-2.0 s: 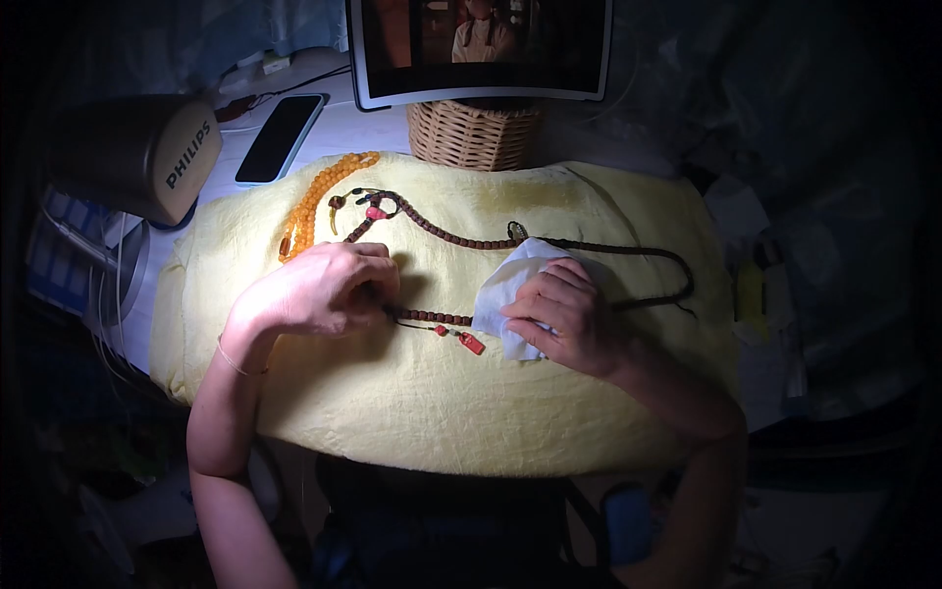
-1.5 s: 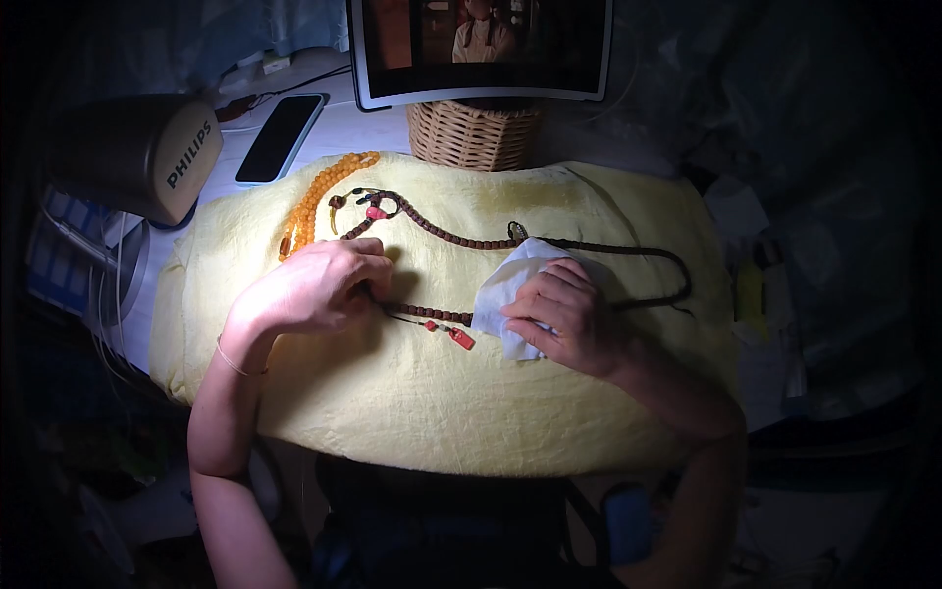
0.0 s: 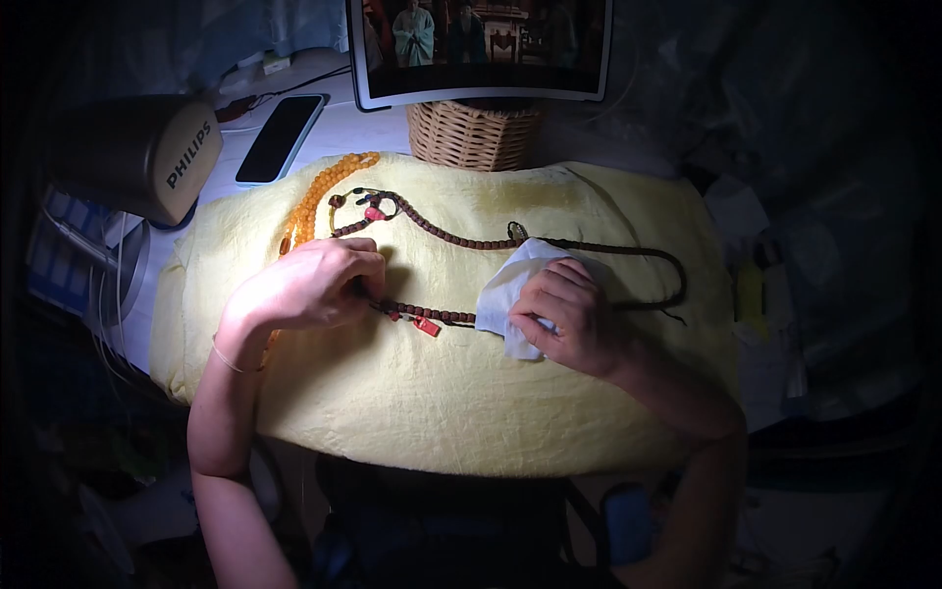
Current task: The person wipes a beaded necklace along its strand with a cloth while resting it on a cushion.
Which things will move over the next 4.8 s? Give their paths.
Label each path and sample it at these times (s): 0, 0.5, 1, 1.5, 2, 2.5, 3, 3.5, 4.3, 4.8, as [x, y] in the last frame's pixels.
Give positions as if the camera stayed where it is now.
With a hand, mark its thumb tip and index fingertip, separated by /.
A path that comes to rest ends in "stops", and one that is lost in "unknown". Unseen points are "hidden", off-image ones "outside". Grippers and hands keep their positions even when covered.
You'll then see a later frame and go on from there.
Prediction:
left hand: [355, 308]/[364, 292] [364, 312]/[374, 291] [363, 309]/[370, 291] [371, 309]/[372, 292] [372, 314]/[372, 299] [380, 298]/[379, 281] [371, 310]/[379, 286] [354, 306]/[360, 288] stops

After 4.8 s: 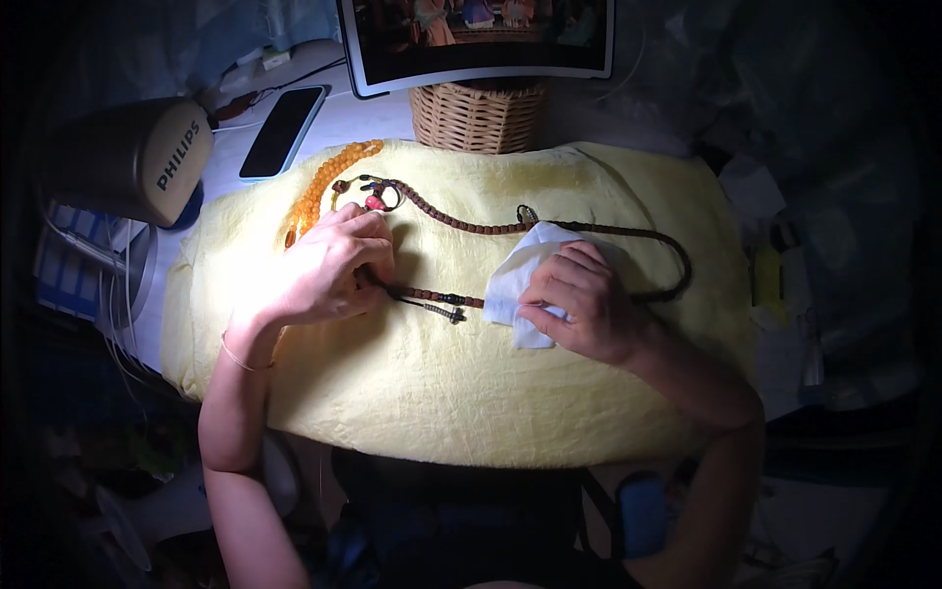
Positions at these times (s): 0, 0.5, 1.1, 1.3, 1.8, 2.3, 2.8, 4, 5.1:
left hand: [365, 296]/[373, 279] [366, 298]/[372, 276] [366, 292]/[371, 275] [375, 299]/[380, 280] [362, 287]/[372, 271] [370, 288]/[380, 263] [338, 288]/[375, 265] [355, 268]/[370, 251] [352, 283]/[364, 261]

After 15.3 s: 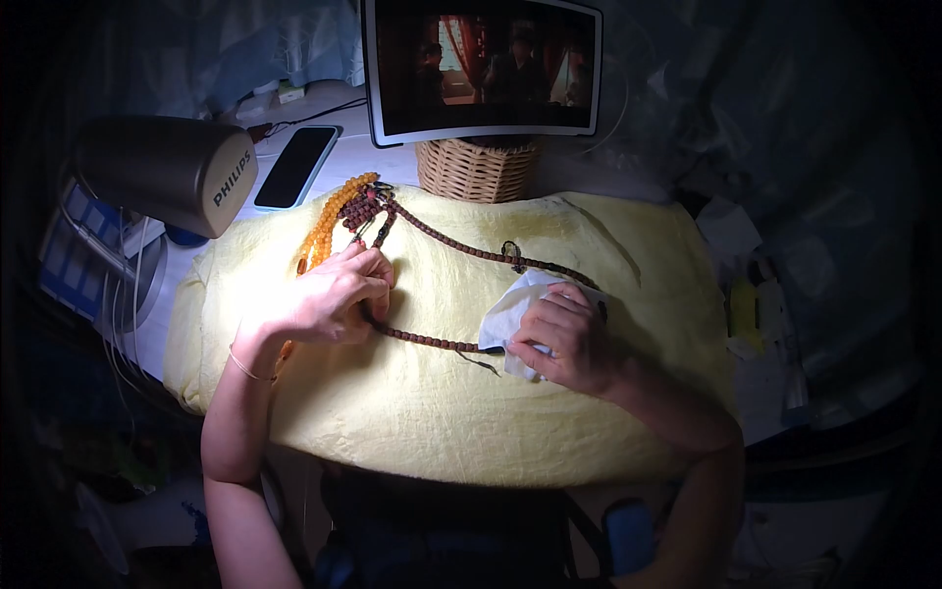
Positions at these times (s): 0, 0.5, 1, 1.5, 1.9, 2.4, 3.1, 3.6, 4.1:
brown beaded necklace with red charms: [439, 343] [438, 350] [441, 349] [441, 349] [441, 336] [443, 327] [473, 322] [501, 315] [502, 316]
white wiping cloth: [525, 311] [524, 312] [523, 313] [523, 314] [522, 312] [522, 312] [604, 322] [683, 323] [720, 261]
left hand: [351, 337]/[371, 313] [353, 329]/[370, 315] [350, 332]/[369, 314] [357, 329]/[372, 312] [377, 312]/[385, 295] [382, 306]/[389, 288] [374, 314]/[384, 292] [379, 316]/[386, 296] [381, 312]/[392, 286]

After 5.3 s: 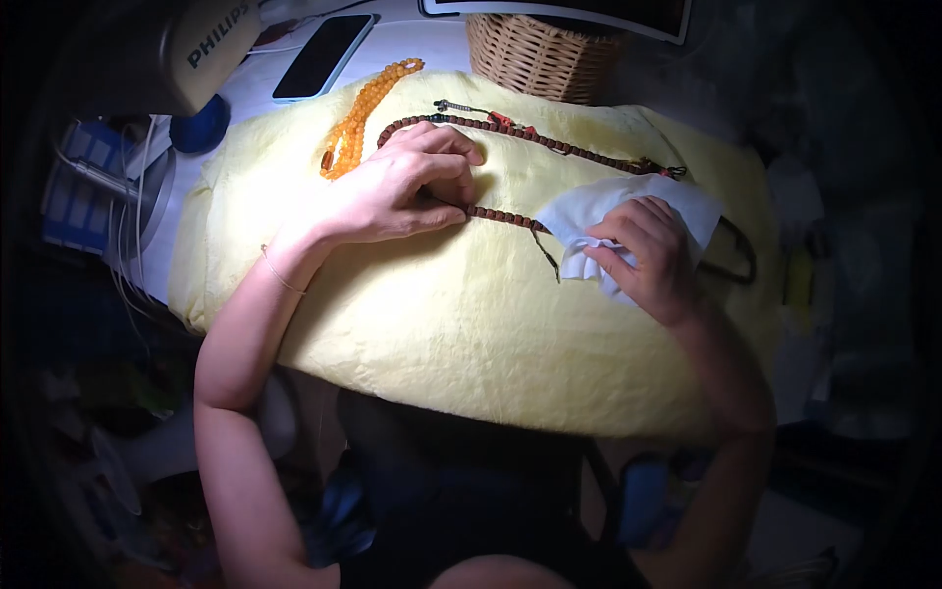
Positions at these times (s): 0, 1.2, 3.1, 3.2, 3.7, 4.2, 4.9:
left hand: [449, 217]/[446, 200] [430, 213]/[451, 190] [417, 217]/[430, 197] [424, 220]/[433, 200] [402, 195]/[415, 180] [405, 205]/[413, 189] [420, 220]/[424, 191]

